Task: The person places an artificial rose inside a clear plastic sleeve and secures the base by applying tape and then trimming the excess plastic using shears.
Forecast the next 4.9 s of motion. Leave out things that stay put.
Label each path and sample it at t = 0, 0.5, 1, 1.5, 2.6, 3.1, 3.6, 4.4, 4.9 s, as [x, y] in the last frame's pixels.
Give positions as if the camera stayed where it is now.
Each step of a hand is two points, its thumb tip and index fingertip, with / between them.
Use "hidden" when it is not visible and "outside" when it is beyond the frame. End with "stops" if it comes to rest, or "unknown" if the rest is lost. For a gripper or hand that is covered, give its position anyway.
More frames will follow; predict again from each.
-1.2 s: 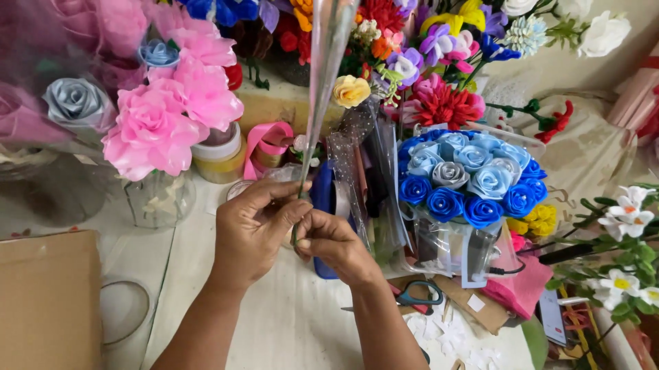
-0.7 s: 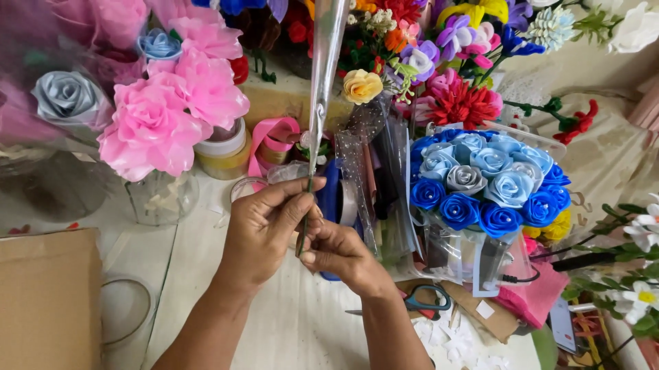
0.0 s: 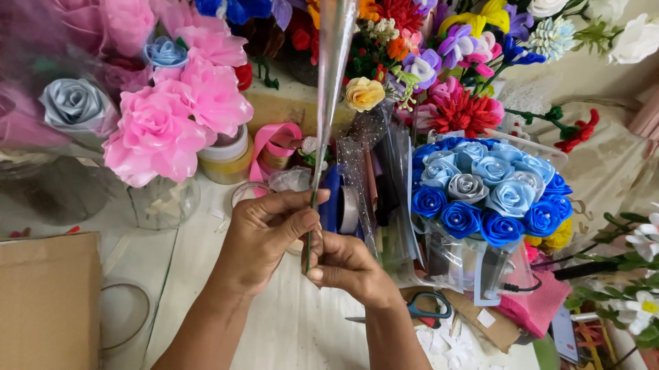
artificial rose in clear plastic sleeve: [325, 115] [314, 113] [337, 116] [323, 114] [318, 118] [329, 126] [332, 129] [323, 128] [292, 132]
left hand: [317, 216]/[325, 194] [311, 203]/[324, 189] [322, 219]/[325, 199] [308, 204]/[323, 187] [319, 217]/[321, 198] [315, 226]/[328, 206] [324, 230]/[332, 219] [324, 235]/[333, 213] [323, 237]/[324, 223]
right hand: [310, 272]/[312, 270] [305, 263]/[313, 268] [298, 267]/[309, 276] [303, 259]/[318, 270] [302, 258]/[318, 269] [303, 278]/[313, 284] [302, 272]/[319, 280] [315, 263]/[321, 271] [320, 272]/[326, 286]

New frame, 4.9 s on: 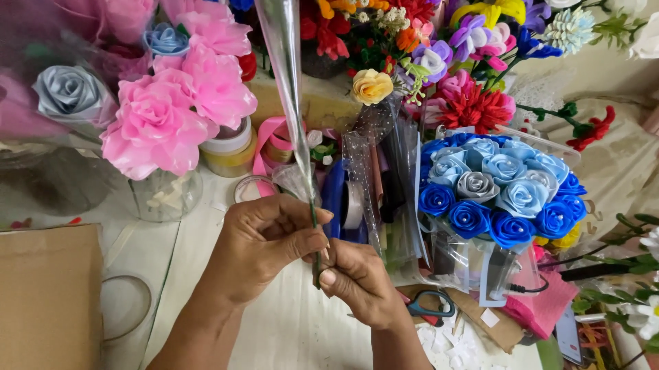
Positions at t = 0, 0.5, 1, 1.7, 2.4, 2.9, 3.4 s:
artificial rose in clear plastic sleeve: [295, 127] [312, 116] [312, 116] [307, 125] [264, 119] [276, 114] [326, 99]
left hand: [325, 237]/[327, 222] [317, 224]/[328, 197] [317, 220]/[329, 201] [322, 245]/[334, 229] [303, 221]/[318, 205] [310, 220]/[326, 206] [319, 224]/[337, 217]
right hand: [322, 273]/[327, 287] [333, 249]/[318, 259] [316, 267]/[322, 279] [323, 296]/[322, 311] [335, 262]/[307, 276] [311, 267]/[320, 282] [319, 264]/[315, 279]

